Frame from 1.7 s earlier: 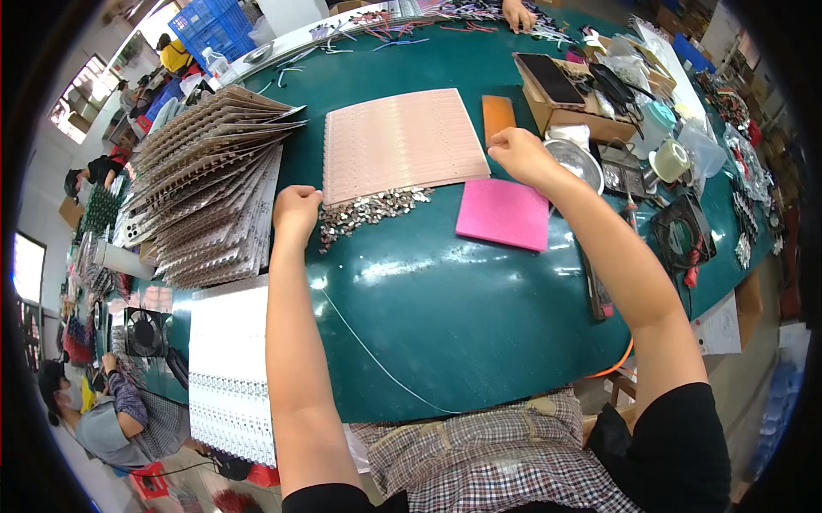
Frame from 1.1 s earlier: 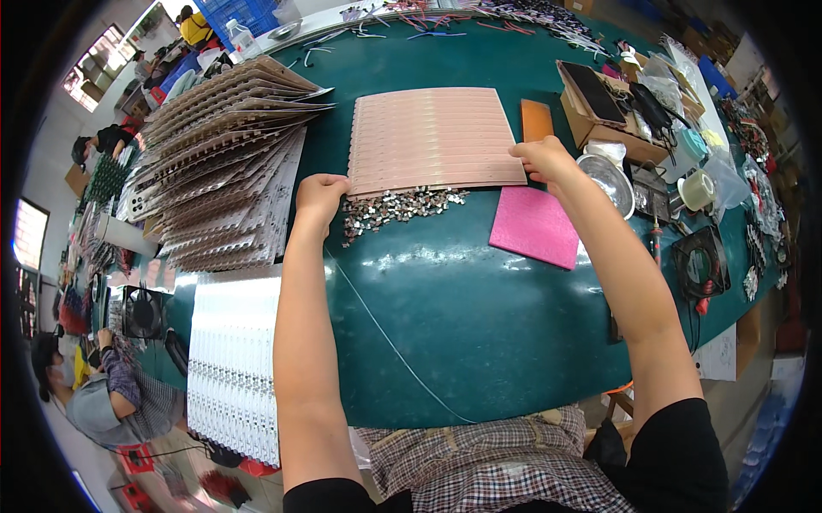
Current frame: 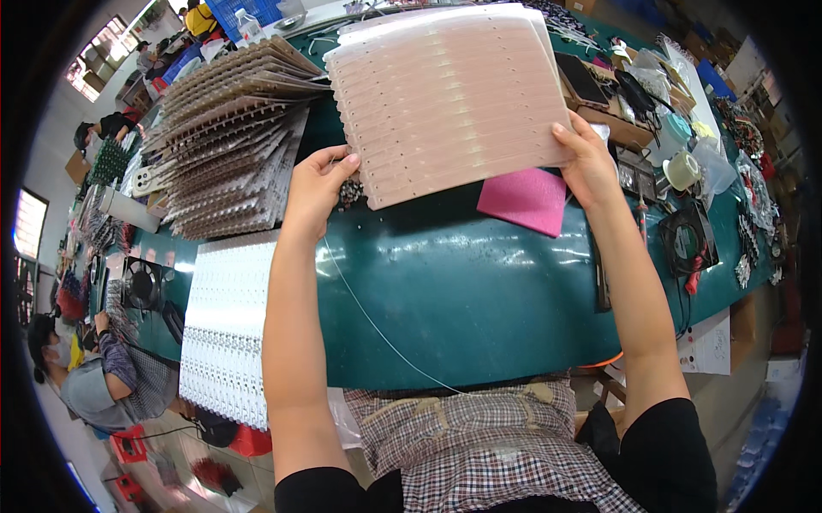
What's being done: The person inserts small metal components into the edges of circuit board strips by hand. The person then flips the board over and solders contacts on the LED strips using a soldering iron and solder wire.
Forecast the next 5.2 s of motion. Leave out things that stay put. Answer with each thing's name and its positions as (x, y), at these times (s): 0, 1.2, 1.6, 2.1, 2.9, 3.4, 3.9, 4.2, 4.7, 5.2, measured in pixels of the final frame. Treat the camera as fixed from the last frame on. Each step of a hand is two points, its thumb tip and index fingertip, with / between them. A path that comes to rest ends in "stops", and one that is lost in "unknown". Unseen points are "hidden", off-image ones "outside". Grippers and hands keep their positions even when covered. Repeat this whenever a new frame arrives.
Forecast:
pink circuit board panel: (452, 105) (550, 293) (551, 300) (532, 304) stops
thin solder wire: (372, 326) hidden hidden (360, 353) (378, 355) (377, 354) (379, 360) (374, 351) (363, 334) (374, 330)
left hand: (354, 160)/(352, 158) (407, 377)/(391, 382) (389, 321)/(370, 326) (341, 207)/(335, 206) (425, 232)/(416, 228) (423, 235)/(417, 235) (424, 241)/(419, 241) (422, 241)/(419, 237) (389, 191)/(381, 186) (396, 186)/(392, 180)
right hand: (556, 127)/(546, 111) (643, 312)/(636, 300) (641, 314)/(639, 302) (559, 237)/(556, 219) (465, 174)/(473, 165) (501, 207)/(493, 203) (503, 225)/(502, 221) (499, 220)/(500, 216) (498, 222)/(499, 218) (497, 228)/(498, 225)

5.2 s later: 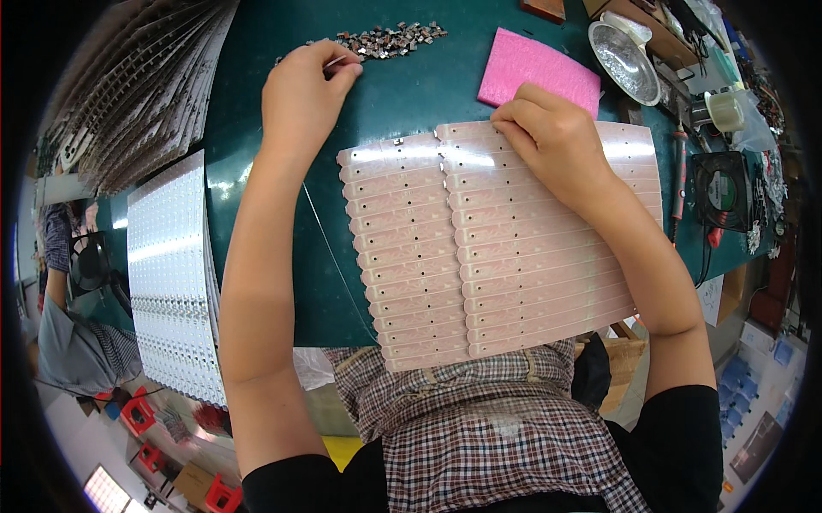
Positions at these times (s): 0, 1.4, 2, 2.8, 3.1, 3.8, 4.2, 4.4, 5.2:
thin solder wire: (334, 262) (348, 308) (350, 315) (337, 306) (298, 292) (318, 271) (336, 263) (336, 258) (347, 263)
left hand: (352, 66)/(347, 58) (395, 156)/(389, 152) (394, 147)/(387, 147) (364, 142)/(362, 135) (251, 82)/(242, 79) (342, 61)/(331, 56) (363, 61)/(359, 55) (359, 62)/(353, 55) (372, 66)/(364, 62)
right hand: (503, 121)/(503, 117) (510, 103)/(502, 93) (517, 138)/(512, 129) (510, 126)/(509, 122) (510, 125)/(510, 121) (507, 132)/(507, 124) (506, 140)/(511, 135) (518, 122)/(518, 117) (446, 47)/(450, 43)

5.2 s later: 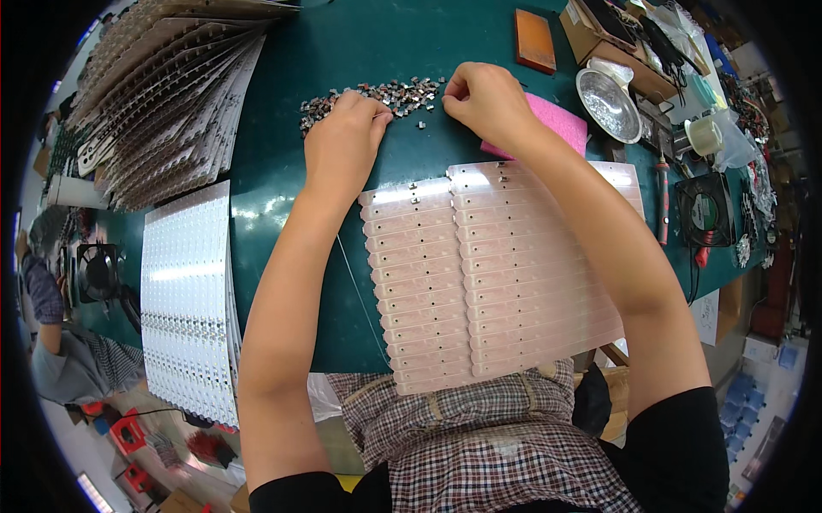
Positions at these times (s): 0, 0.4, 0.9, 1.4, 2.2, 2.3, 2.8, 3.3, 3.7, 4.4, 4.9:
thin solder wire: (360, 298) (352, 322) (356, 345) (360, 348) (362, 353) (361, 349) (343, 318) (352, 304) (362, 287) (349, 357) (355, 355)
left hand: (388, 117)/(380, 112) (369, 182)/(363, 177) (410, 208)/(401, 206) (410, 207)/(402, 204) (411, 216)/(406, 211) (411, 215)/(405, 210) (369, 140)/(363, 135) (393, 122)/(392, 113) (417, 121)/(413, 113) (409, 228)/(402, 221) (413, 223)/(406, 217)
right hand: (453, 100)/(456, 96) (511, 122)/(499, 113) (520, 183)/(515, 175) (521, 182)/(514, 174) (513, 189)/(513, 180) (511, 187)/(511, 180) (515, 184)/(513, 179) (513, 192)/(512, 188) (508, 180)/(513, 176) (454, 102)/(459, 95) (530, 172)/(519, 166)

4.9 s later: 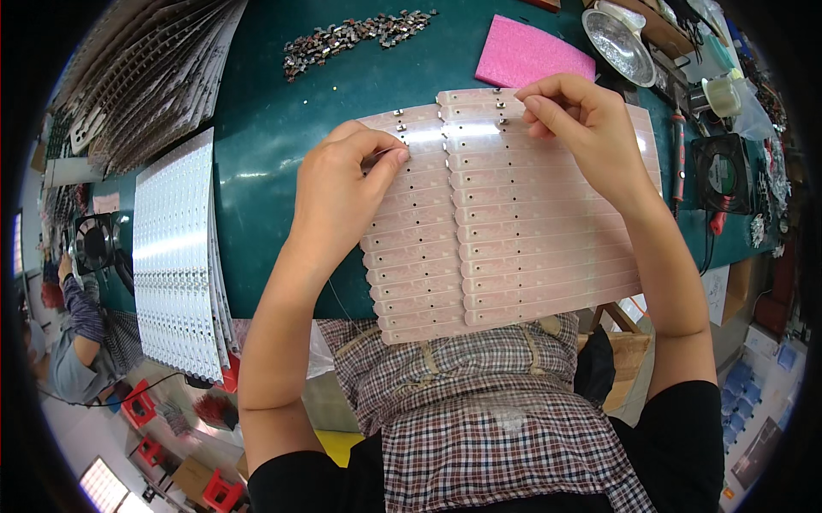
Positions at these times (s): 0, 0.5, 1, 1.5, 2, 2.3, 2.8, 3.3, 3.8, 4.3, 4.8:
thin solder wire: (339, 300) (341, 302) (346, 310) (333, 293) (321, 259) (329, 246) (331, 244) (334, 267) (352, 306) (358, 306) (360, 303)
left hand: (402, 154)/(395, 150) (398, 151)/(391, 150) (401, 162)/(394, 160) (374, 136)/(369, 128) (316, 72)/(316, 64) (335, 56)/(332, 47) (356, 66)/(353, 59) (367, 108)/(358, 104) (403, 176)/(393, 175) (403, 172)/(389, 169) (406, 180)/(400, 176)
right hand: (532, 100)/(520, 95) (535, 118)/(526, 110) (520, 131)/(523, 128) (515, 131)/(516, 127) (514, 137)/(518, 133) (511, 144)/(520, 141) (433, 45)/(433, 39) (402, 38)/(403, 33) (497, 74)/(489, 69) (541, 127)/(530, 120) (517, 150)/(517, 145)

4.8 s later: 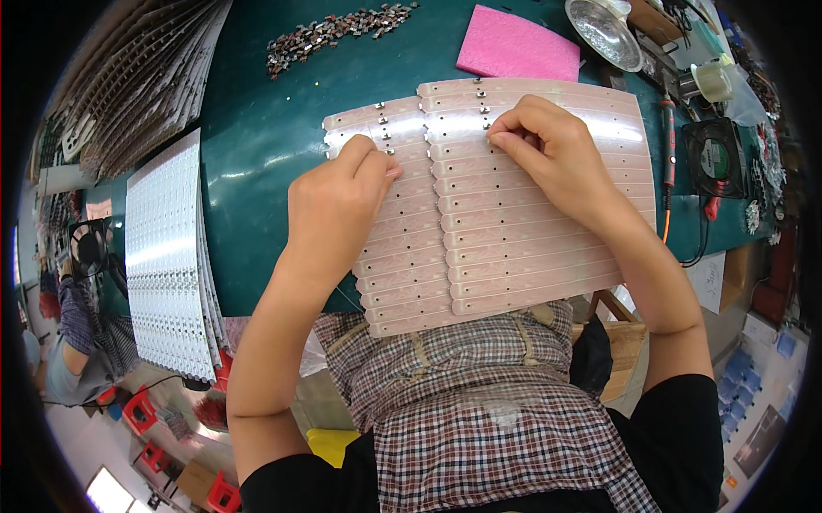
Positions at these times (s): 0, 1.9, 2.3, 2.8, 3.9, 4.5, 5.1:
thin solder wire: (347, 298) (317, 307) hidden hidden (301, 276) (317, 242) (315, 248)
left hand: (389, 173)/(383, 169) (374, 178)/(363, 177) (387, 182)/(378, 179) (390, 187)/(380, 182) (280, 104)/(273, 101) (301, 57)/(295, 58) (311, 68)/(301, 70)
right hand: (501, 138)/(501, 134) (385, 29)/(388, 28) (466, 52)/(457, 42) (524, 134)/(520, 131) (504, 154)/(506, 149) (511, 151)/(517, 147) (388, 30)/(394, 24)

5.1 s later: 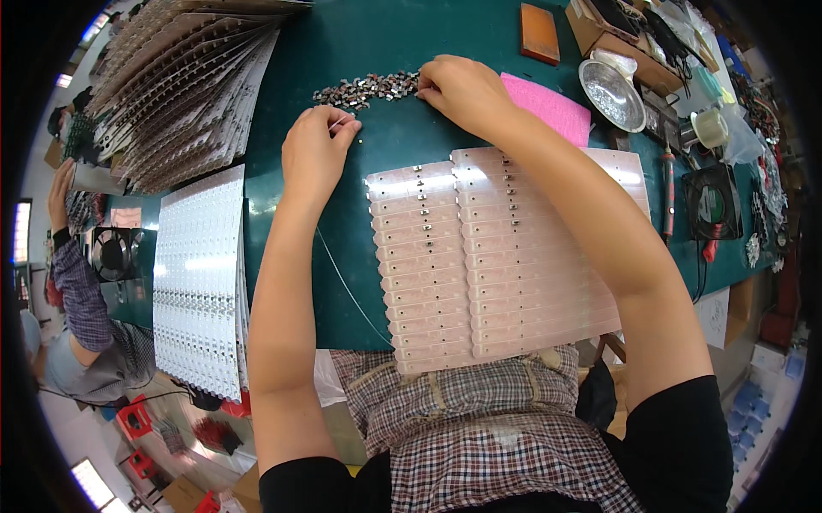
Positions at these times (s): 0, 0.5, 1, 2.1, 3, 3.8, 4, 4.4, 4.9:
thin solder wire: (347, 290) hidden hidden hidden (334, 320) (340, 318) (343, 328) hidden hidden
left hand: (353, 123)/(343, 123) (422, 254)/(412, 247) (423, 252)/(414, 248) (418, 257)/(412, 252) (338, 162)/(330, 157) (341, 149)/(334, 147) (357, 198)/(352, 195) (419, 270)/(417, 263) (421, 265)/(418, 259)
right hand: (423, 93)/(428, 87) (478, 108)/(476, 104) (549, 187)/(539, 177) (531, 224)/(529, 217) (523, 236)/(529, 234) (436, 88)/(437, 84) (443, 88)/(448, 82) (489, 113)/(489, 112) (538, 179)/(531, 169)

